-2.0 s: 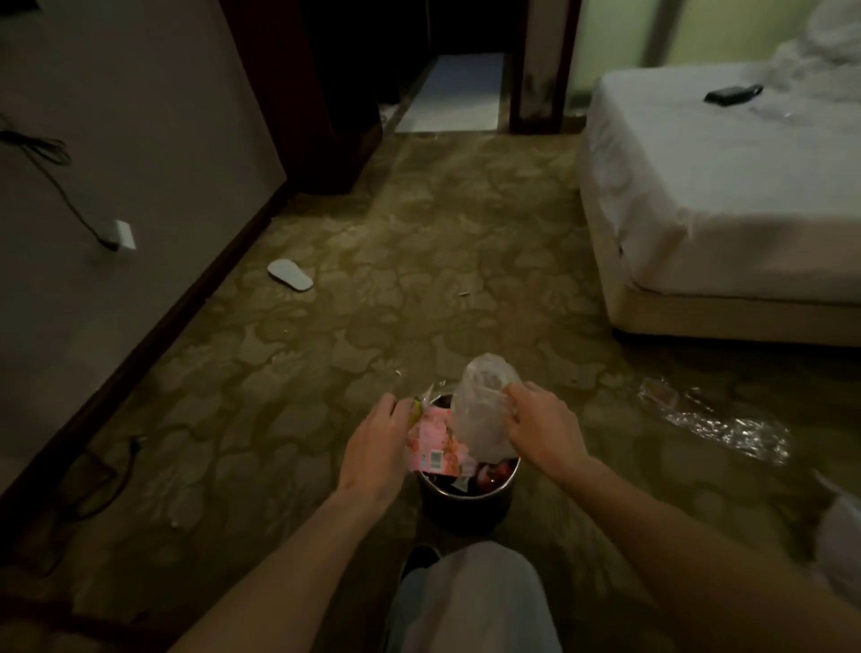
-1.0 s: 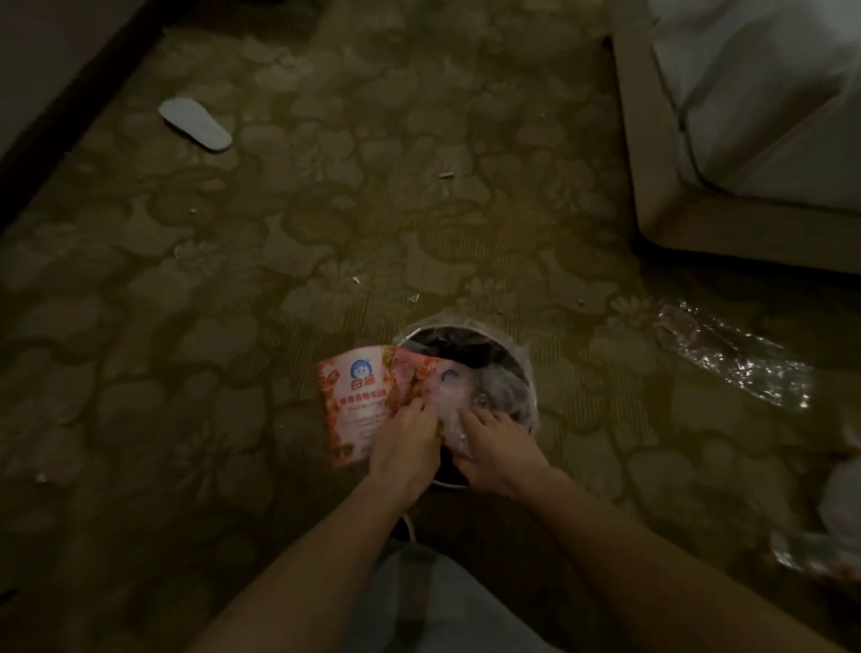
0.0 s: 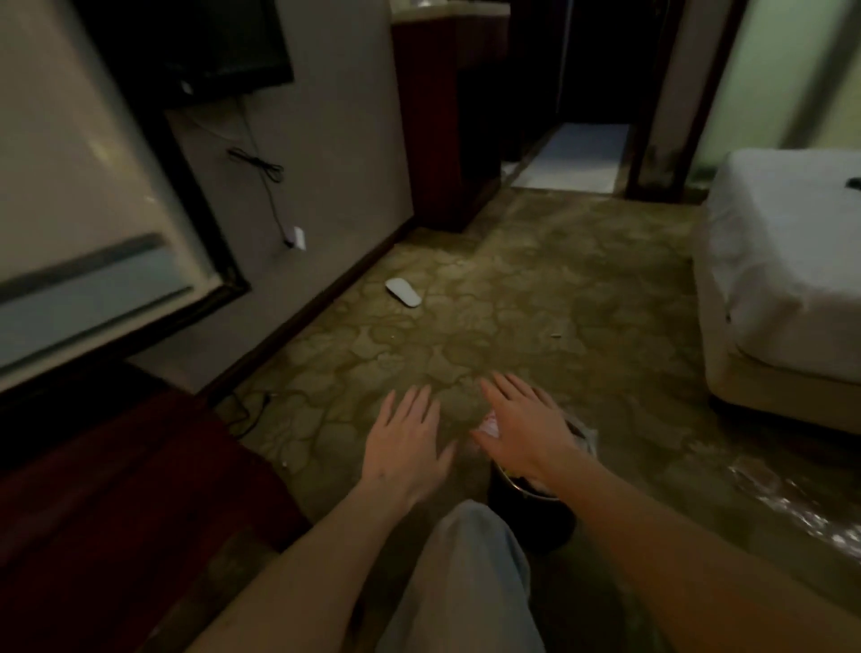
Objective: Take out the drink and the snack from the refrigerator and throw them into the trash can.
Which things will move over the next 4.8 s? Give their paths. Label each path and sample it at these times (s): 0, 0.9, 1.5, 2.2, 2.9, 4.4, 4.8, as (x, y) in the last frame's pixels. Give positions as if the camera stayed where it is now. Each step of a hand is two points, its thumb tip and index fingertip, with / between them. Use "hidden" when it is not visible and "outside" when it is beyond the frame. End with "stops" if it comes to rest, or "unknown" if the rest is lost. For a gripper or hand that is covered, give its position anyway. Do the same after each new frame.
clear crinkled plastic wrapper: hidden hidden hidden hidden hidden (432, 349) (549, 400)
left hand: (461, 431)/(438, 384) outside outside outside outside (415, 379)/(404, 352) (516, 414)/(505, 395)
right hand: (468, 423)/(480, 369) outside outside outside outside (468, 369)/(473, 372) (573, 411)/(580, 421)

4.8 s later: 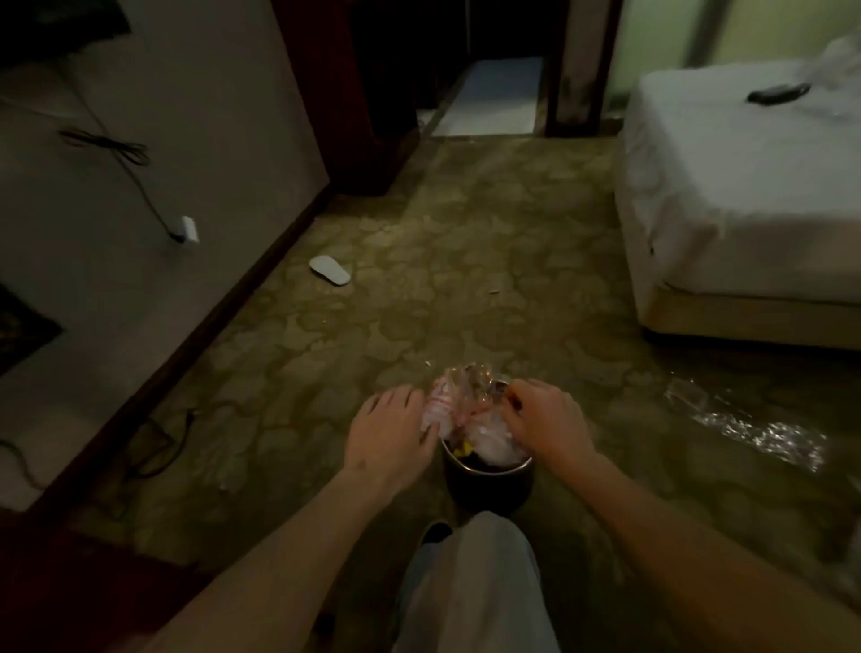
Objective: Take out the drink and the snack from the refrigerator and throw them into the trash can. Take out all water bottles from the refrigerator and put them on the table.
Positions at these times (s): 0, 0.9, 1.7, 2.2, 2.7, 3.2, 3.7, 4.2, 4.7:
clear crinkled plastic wrapper: (475, 390) (470, 425) (445, 519) hidden hidden hidden hidden hidden hidden
left hand: (440, 415)/(426, 391) (447, 427)/(436, 408) (257, 409)/(230, 357) unknown
right hand: (503, 396)/(512, 405) (489, 422)/(485, 414) (288, 391)/(287, 323) unknown

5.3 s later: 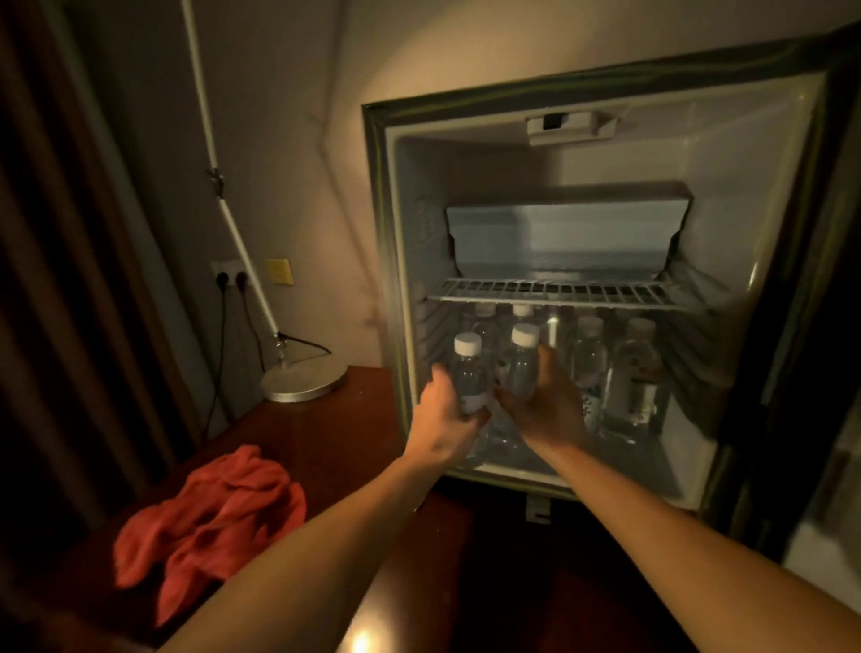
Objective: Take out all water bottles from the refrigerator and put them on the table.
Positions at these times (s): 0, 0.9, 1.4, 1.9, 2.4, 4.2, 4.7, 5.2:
water bottle with white label: (470, 397) (61, 500) (64, 497) (92, 487) (126, 474) hidden (118, 487) (118, 487)
water bottle with red-marked label: (519, 381) (171, 451) (104, 446) (131, 452) (177, 442) hidden (180, 442) (180, 442)
water bottle with white label: (587, 373) hidden hidden hidden hidden (585, 368) (511, 393) (263, 406)
water bottle with red-marked label: (632, 384) hidden hidden hidden hidden (632, 372) (577, 394) (352, 413)
left hand: (492, 410)/(456, 375) (76, 509)/(2, 469) (74, 503)/(20, 469) (101, 494)/(37, 454) (133, 488)/(73, 448) (606, 389)/(571, 356) (535, 414)/(496, 378) (296, 408)/(250, 399)
right hand: (485, 373)/(521, 343) (120, 442)/(176, 394) (73, 465)/(98, 405) (100, 470)/(123, 415) (148, 462)/(174, 401) (609, 379)/(654, 346) (548, 415)/(562, 372) (330, 430)/(360, 372)

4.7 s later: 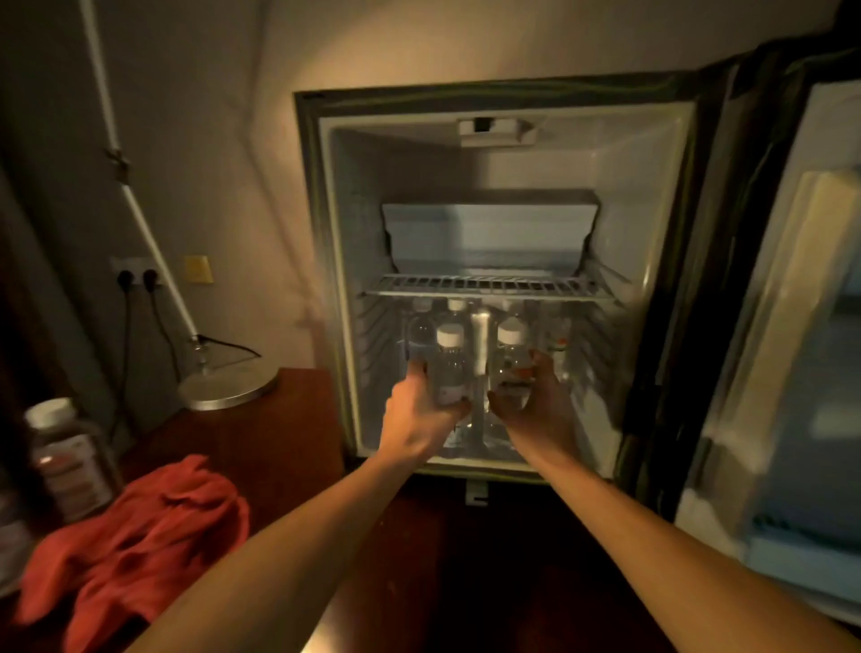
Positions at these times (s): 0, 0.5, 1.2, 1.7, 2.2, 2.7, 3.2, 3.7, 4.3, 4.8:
water bottle with white label: (451, 384) (197, 409) (168, 401) (163, 407) (162, 405) (162, 414) stops
water bottle with red-marked label: (510, 381) (284, 414) (211, 393) (204, 392) (201, 390) (204, 379) stops
clear water bottle: (421, 337) (421, 337) (421, 337) (421, 337) (421, 337) (421, 337) (421, 337) (421, 337) (425, 344) (384, 388)
clear water bottle: (457, 314) (457, 314) (457, 314) (457, 314) (457, 314) (457, 314) (457, 314) (457, 314) (459, 340) (431, 383)
left hand: (473, 402)/(436, 371) (227, 410)/(171, 404) (182, 407)/(137, 393) (185, 415)/(143, 405) (194, 424)/(140, 406) (272, 470)/(236, 420) (462, 455)/(443, 410) (463, 361)/(425, 337) (441, 359)/(408, 344) (409, 408)/(371, 397)
right hand: (485, 403)/(497, 362) (265, 432)/(297, 369) (200, 408)/(220, 367) (189, 410)/(207, 365) (197, 410)/(213, 375) (279, 469)/(280, 417) (493, 437)/(498, 399) (467, 368)/(492, 340) (446, 354)/(474, 339) (395, 394)/(448, 361)

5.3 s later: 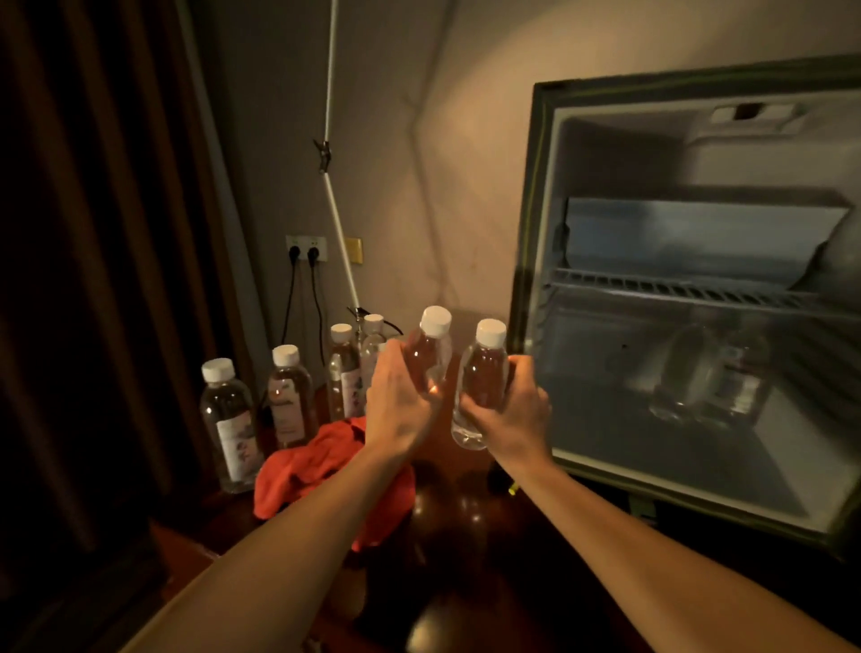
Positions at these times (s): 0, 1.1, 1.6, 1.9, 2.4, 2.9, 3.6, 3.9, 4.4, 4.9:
clear water bottle: (429, 364) (374, 377) stops
clear water bottle: (482, 384) (409, 376) (415, 370) stops
clear water bottle: (685, 368) (685, 368) (685, 368) (685, 368) (685, 368) (687, 363) (592, 382) (500, 409) (424, 428) (403, 446)
water bottle with red-marked label: (737, 373) (737, 373) (737, 373) (737, 373) (737, 373) (741, 372) (658, 389) (556, 421) (470, 435) (452, 451)
left hand: (453, 376)/(420, 357) (401, 396)/(361, 380) (470, 427)/(441, 400) (611, 452)/(590, 424) (702, 426)/(681, 408) (706, 392)/(670, 366) (622, 419)/(580, 398) (518, 440)/(486, 415) (444, 464)/(418, 430) (429, 488)/(403, 446)
right hand: (456, 397)/(495, 372) (397, 392)/(416, 362) (482, 416)/(495, 378) (643, 437)/(645, 408) (725, 418)/(786, 395) (704, 389)/(747, 374) (616, 419)/(645, 412) (523, 445)/(545, 431) (441, 473)/(478, 444) (424, 495)/(460, 451)

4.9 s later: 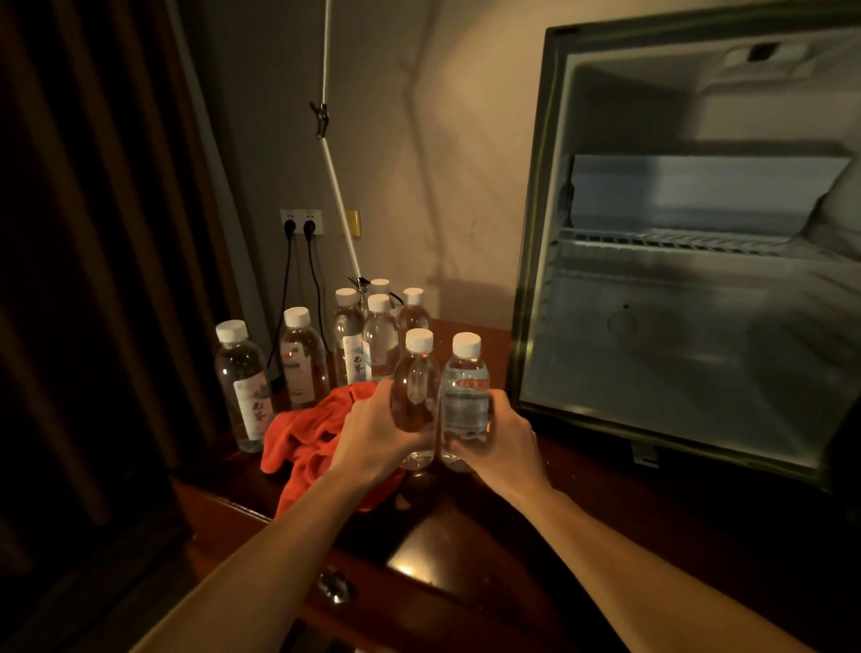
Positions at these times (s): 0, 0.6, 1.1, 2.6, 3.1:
left hand: (444, 433)/(417, 398) (453, 444)/(430, 430) (601, 472)/(588, 425) outside unknown
right hand: (439, 442)/(471, 403) (557, 459)/(561, 422) (676, 459)/(672, 418) outside unknown

